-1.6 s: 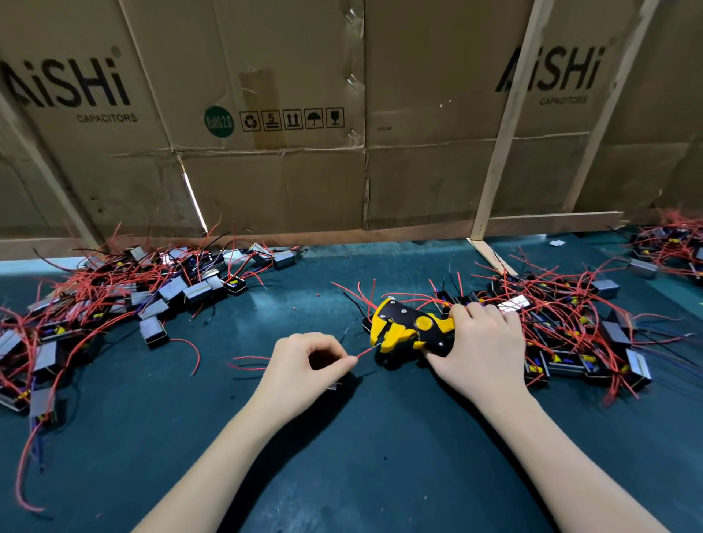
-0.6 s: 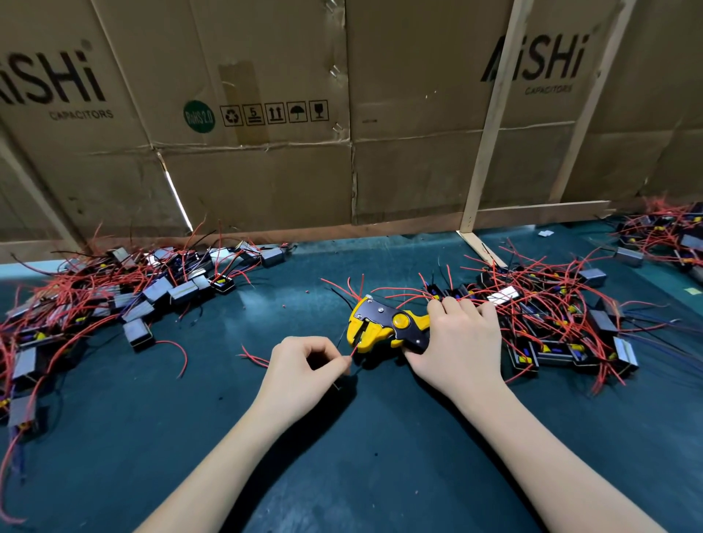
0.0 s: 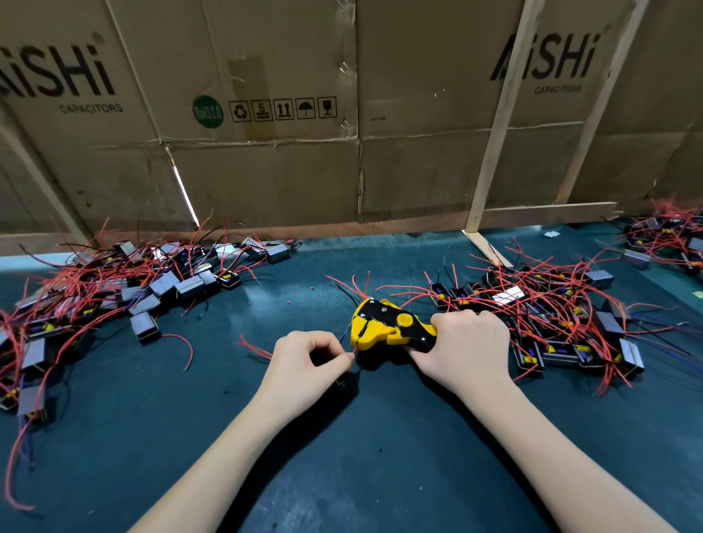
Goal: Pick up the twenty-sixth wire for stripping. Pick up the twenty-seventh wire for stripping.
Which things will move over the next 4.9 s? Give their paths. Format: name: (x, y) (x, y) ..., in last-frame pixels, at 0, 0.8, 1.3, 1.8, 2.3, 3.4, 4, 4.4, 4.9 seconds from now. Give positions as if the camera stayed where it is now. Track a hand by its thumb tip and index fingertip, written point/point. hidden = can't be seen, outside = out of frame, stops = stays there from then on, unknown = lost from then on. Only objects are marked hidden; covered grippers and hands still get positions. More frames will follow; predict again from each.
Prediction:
yellow and black wire stripper: (400, 326) (383, 379) (439, 310) (473, 282) (464, 295) (429, 319) (437, 313) (430, 316) (427, 314)
black module with red wires: (338, 382) hidden hidden (461, 317) stops
black module with red wires: (145, 326) hidden hidden hidden (282, 316) (306, 342) (320, 356) (316, 343) (321, 345)
left hand: (351, 355)/(342, 372) (180, 333)/(154, 309) (158, 337)/(138, 326) (180, 327)/(154, 317) (273, 289)/(288, 313) (311, 356)/(301, 347) (329, 349)/(324, 350) (304, 340)/(286, 313) (315, 338)/(303, 336)
right hand: (409, 355)/(443, 346) (381, 394)/(390, 359) (429, 329)/(460, 322) (450, 289)/(464, 311) (442, 295)/(434, 327) (401, 344)/(413, 358) (412, 330)/(416, 359) (408, 336)/(414, 359) (407, 336)/(413, 361)

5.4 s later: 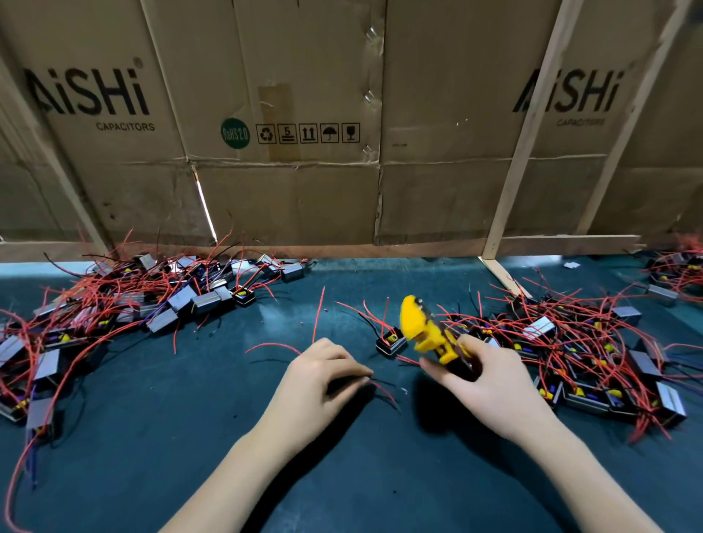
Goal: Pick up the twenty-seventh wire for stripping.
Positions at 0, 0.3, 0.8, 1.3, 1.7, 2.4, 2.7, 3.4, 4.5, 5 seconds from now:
yellow and black wire stripper: (442, 343) (436, 344) (428, 346) (424, 345) (428, 342) (429, 347) (428, 348) (425, 352) (468, 318) (442, 344)
black module with red wires: (338, 386) (333, 377) (333, 379) (337, 381) (336, 381) (327, 371) (327, 371) (336, 379) (419, 394) (395, 359)
left hand: (366, 379)/(370, 374) (357, 370)/(361, 377) (361, 367)/(359, 379) (361, 374)/(358, 387) (358, 369)/(360, 369) (359, 356)/(360, 378) (355, 359)/(352, 376) (361, 370)/(353, 390) (273, 330)/(266, 298) (220, 344)/(194, 312)
right hand: (422, 363)/(461, 374) (435, 373)/(478, 355) (432, 378)/(472, 359) (434, 375)/(470, 362) (435, 374)/(471, 363) (432, 379)/(470, 362) (428, 377)/(467, 365) (421, 364)/(460, 368) (441, 336)/(470, 353) (431, 339)/(422, 399)

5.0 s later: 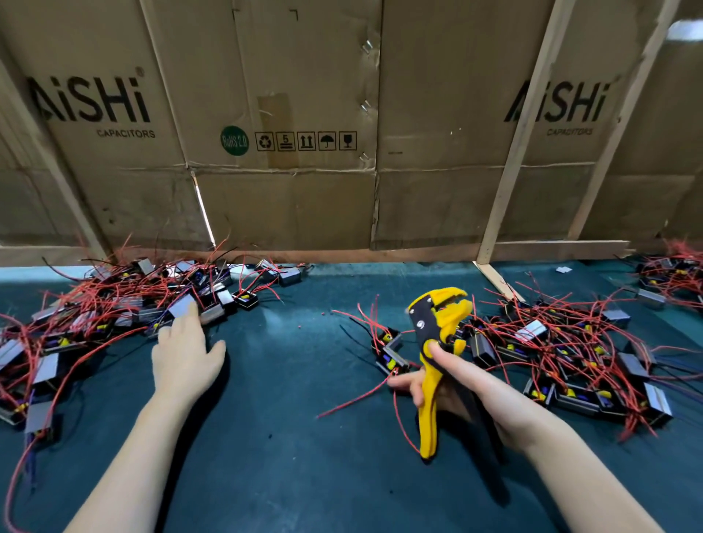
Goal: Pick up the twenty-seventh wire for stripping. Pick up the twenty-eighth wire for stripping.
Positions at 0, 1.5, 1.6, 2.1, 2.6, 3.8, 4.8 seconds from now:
yellow and black wire stripper: (437, 346) (439, 343) (431, 344) (418, 345) (417, 340) (413, 342) (413, 347)
black module with red wires: hidden (299, 363) (311, 377) (326, 403) (328, 404) (340, 430) (328, 423)
left hand: (218, 348)/(192, 316) (295, 349)/(297, 351) (308, 361)/(309, 367) (297, 374)/(305, 368) (329, 353)/(342, 370) (360, 373)/(364, 394) (360, 373)/(355, 389)
right hand: (426, 342)/(417, 400) (408, 368)/(407, 368) (406, 361)/(406, 364) (406, 376)/(391, 364) (405, 367)/(415, 375) (419, 370)/(452, 352) (420, 374)/(451, 350)

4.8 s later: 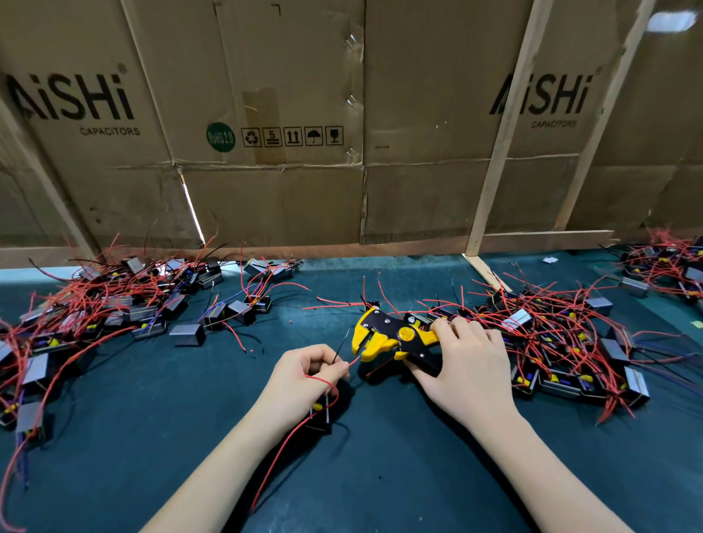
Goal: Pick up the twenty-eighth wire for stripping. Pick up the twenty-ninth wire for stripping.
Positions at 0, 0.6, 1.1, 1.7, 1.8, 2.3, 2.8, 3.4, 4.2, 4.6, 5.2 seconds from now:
yellow and black wire stripper: (402, 339) (398, 340) (428, 318) (393, 371) (389, 378) (446, 331) (464, 293) (439, 309) (435, 314) stops
black module with red wires: (320, 414) (317, 415) (397, 398) hidden hidden hidden (426, 344) stops
black module with blue, brown and red wires: (187, 334) (187, 334) (187, 334) (182, 332) (190, 338) (249, 383) (327, 389) (297, 402) (317, 422) (324, 387) (306, 388)
left hand: (349, 365)/(345, 381) (347, 366)/(343, 379) (356, 373)/(357, 348) (197, 351)/(199, 331) (195, 351)/(194, 331) (260, 360)/(257, 366) (329, 359)/(331, 369) (327, 335)/(303, 387) (333, 437)/(348, 413) (317, 381)/(327, 364) (315, 361)/(320, 338)
right hand: (409, 364)/(439, 340) (409, 375)/(438, 361) (425, 341)/(456, 327) (398, 390)/(411, 354) (399, 397)/(410, 360) (449, 360)/(479, 334) (446, 319)/(469, 318) (434, 331)/(463, 325) (431, 338)/(460, 326) stops

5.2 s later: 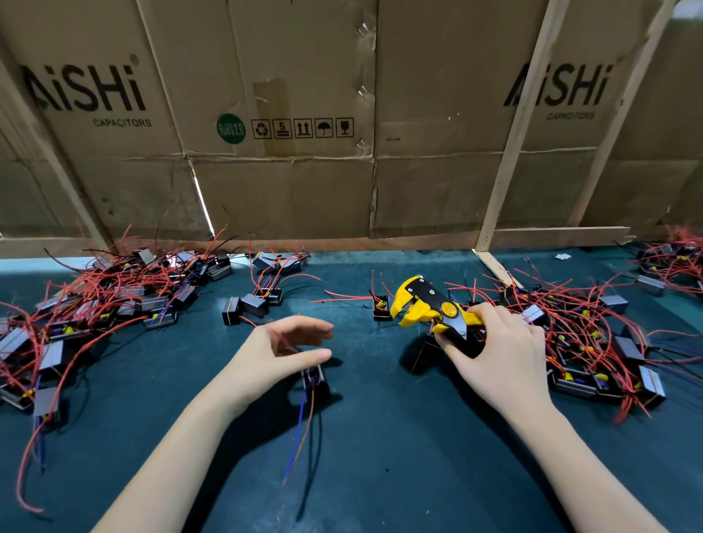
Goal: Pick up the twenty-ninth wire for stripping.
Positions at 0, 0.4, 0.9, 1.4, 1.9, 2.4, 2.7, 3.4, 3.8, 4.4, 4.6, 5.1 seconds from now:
yellow and black wire stripper: (442, 311) (441, 313) (437, 314) (414, 324) (412, 326) (424, 337) (430, 329) (422, 329) (422, 328) (421, 331) (424, 327) (451, 306)
black module with blue, brown and red wires: (314, 379) (311, 378) (328, 390) (323, 395) (322, 400) (332, 403) (328, 407) (318, 401) (315, 402) (314, 406) (315, 405) (425, 392)
left hand: (323, 353)/(328, 330) (301, 365)/(305, 343) (333, 345)/(333, 345) (349, 351)/(350, 361) (349, 356)/(345, 365) (330, 342)/(358, 379) (347, 366)/(342, 396) (353, 358)/(351, 386) (349, 356)/(345, 384) (353, 360)/(346, 389) (350, 360)/(345, 389) (330, 344)/(314, 287)
right hand: (439, 336)/(469, 323) (438, 335)/(468, 323) (433, 336)/(463, 322) (415, 347)/(453, 330) (413, 351)/(447, 341) (420, 347)/(451, 346) (430, 349)/(463, 336) (424, 352)/(458, 336) (420, 349)/(455, 335) (428, 360)/(461, 357) (430, 348)/(462, 334) (444, 327)/(473, 319)

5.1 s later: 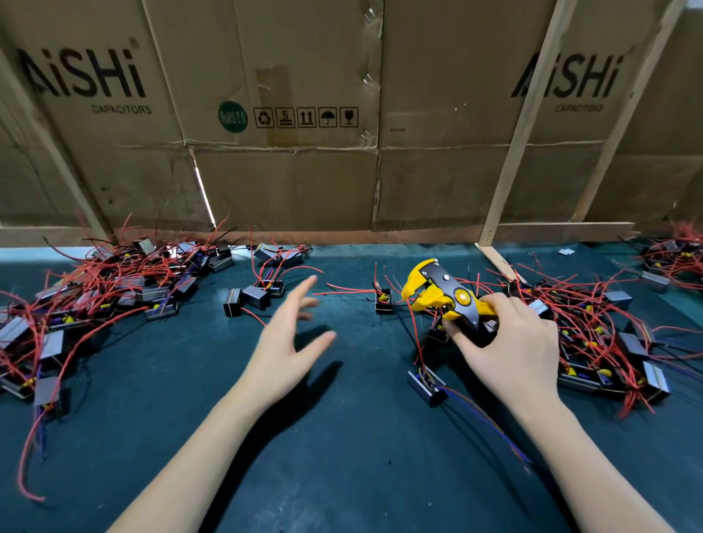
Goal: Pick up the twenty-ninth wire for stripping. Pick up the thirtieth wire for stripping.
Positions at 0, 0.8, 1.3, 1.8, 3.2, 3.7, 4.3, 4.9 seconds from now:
yellow and black wire stripper: (455, 300) (443, 319) (477, 282) (473, 290) (434, 310) (428, 314) (442, 310) (439, 312)
black module with blue, brown and red wires: (427, 386) (445, 350) (456, 328) (456, 328) hidden hidden hidden hidden
black module with red wires: (233, 302) (227, 317) (239, 319) hidden (317, 345) (330, 388) (335, 395) (342, 405)
left hand: (332, 337)/(317, 279) (230, 332)/(219, 344) (246, 326)/(256, 308) (238, 325)/(248, 298) (344, 333)/(346, 336) (356, 338)/(366, 349) (368, 362)/(376, 366) (373, 365)/(375, 378)
right hand: (448, 321)/(477, 313) (447, 347)/(478, 330) (463, 306)/(493, 301) (457, 310)/(487, 304) (432, 325)/(468, 315) (427, 333)/(466, 323) (441, 329)/(475, 316) (437, 332)/(472, 318)

